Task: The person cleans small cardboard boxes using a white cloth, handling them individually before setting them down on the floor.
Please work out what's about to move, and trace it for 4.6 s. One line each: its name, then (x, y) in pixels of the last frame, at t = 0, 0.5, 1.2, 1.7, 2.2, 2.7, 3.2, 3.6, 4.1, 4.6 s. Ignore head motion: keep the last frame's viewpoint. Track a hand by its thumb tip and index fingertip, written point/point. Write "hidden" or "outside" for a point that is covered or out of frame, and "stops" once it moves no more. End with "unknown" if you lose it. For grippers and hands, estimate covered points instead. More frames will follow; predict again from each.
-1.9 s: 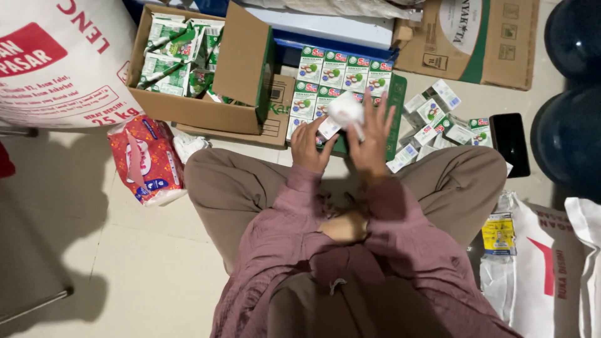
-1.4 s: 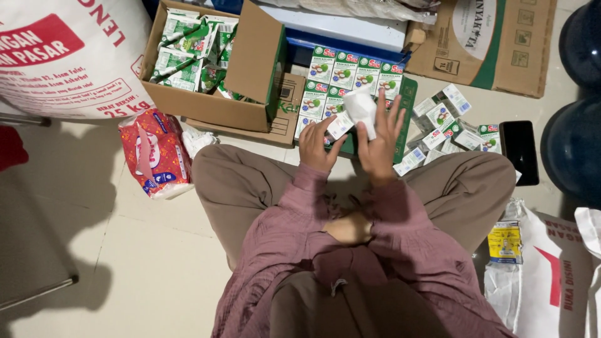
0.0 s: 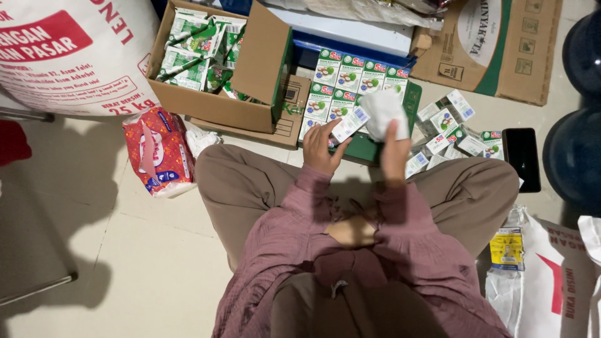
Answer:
white cloth: (385, 115) (369, 120) (361, 126) (363, 129) (365, 128) (366, 131) (363, 125) (357, 116) (358, 116) (352, 122)
right hand: (390, 122)/(393, 120) (368, 128)/(369, 119) (367, 133)/(370, 129) (365, 133)/(369, 128) (372, 132)/(377, 131) (362, 136)/(377, 117) (368, 134)/(364, 116) (367, 133)/(351, 116) (367, 129)/(348, 121) (357, 133)/(343, 130)

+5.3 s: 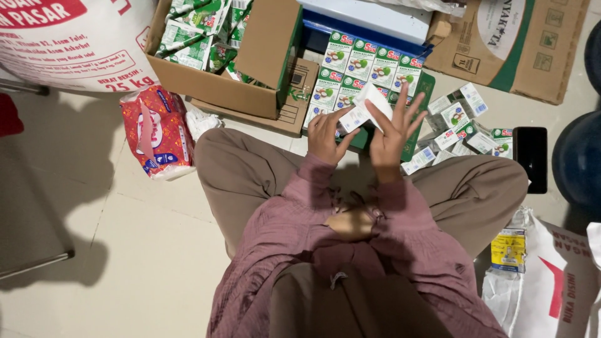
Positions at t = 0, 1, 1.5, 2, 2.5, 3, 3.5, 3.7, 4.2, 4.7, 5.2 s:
white cloth: (376, 103) (370, 111) (363, 110) (355, 116) (356, 121) (367, 116) (368, 120) (356, 128) (369, 100) (362, 103) (347, 121)
left hand: (358, 129)/(347, 108) (357, 131)/(346, 113) (357, 132)/(346, 114) (355, 134)/(345, 118) (356, 132)/(347, 113) (359, 134)/(349, 115) (358, 133)/(348, 115) (353, 134)/(347, 114) (360, 132)/(350, 113) (361, 134)/(350, 114) (354, 135)/(342, 120)
right hand: (382, 117)/(363, 101) (378, 126)/(355, 117) (374, 124)/(357, 110) (365, 133)/(351, 116) (373, 132)/(358, 118) (383, 134)/(361, 124) (353, 133)/(361, 124) (365, 140)/(351, 133) (379, 125)/(362, 105) (378, 122)/(361, 106) (356, 129)/(341, 126)

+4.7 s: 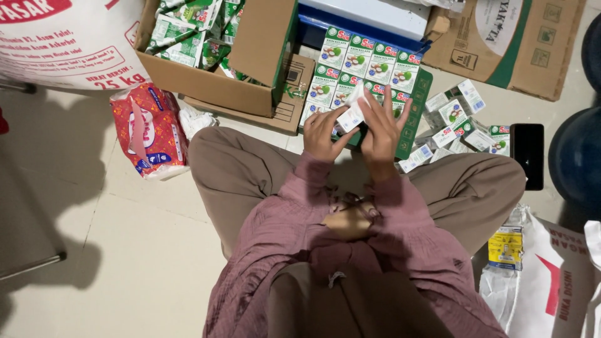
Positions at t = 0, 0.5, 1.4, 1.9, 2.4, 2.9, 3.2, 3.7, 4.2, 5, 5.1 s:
white cloth: (358, 97) (343, 114) (367, 102) (376, 94) (375, 105) (371, 102) (371, 100) (384, 108) (372, 108) (360, 96) (361, 96)
right hand: (374, 116)/(357, 99) (352, 123)/(336, 120) (369, 133)/(357, 112) (374, 123)/(366, 105) (378, 124)/(375, 98) (376, 125)/(372, 102) (376, 124)/(372, 102) (383, 125)/(383, 101) (376, 122)/(369, 108) (370, 119)/(368, 101) (371, 119)/(368, 102)

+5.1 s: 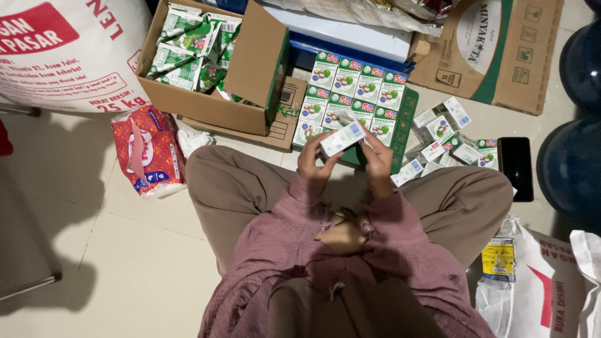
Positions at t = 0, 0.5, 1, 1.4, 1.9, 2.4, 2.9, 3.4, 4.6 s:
small green and white carton: (342, 139) (341, 139) (335, 131) (332, 137) (331, 138) (331, 138) (330, 143) (328, 141) (334, 136)
white cloth: (351, 119) (351, 119) (360, 125) (341, 126) (339, 124) (337, 127) (334, 132) (336, 134) (344, 123)
left hand: (342, 151)/(327, 133) (343, 152)/(327, 135) (339, 147)/(315, 120) (340, 149)/(319, 124) (339, 147)/(322, 123) (334, 147)/(320, 126) (330, 154)/(319, 132) (334, 146)/(319, 121) (343, 145)/(322, 120)
right hand: (362, 141)/(359, 124) (363, 146)/(359, 128) (368, 143)/(365, 124) (349, 149)/(340, 128) (344, 150)/(337, 125) (328, 154)/(332, 127) (316, 161)/(325, 132) (335, 154)/(329, 135) (345, 142)/(342, 120)

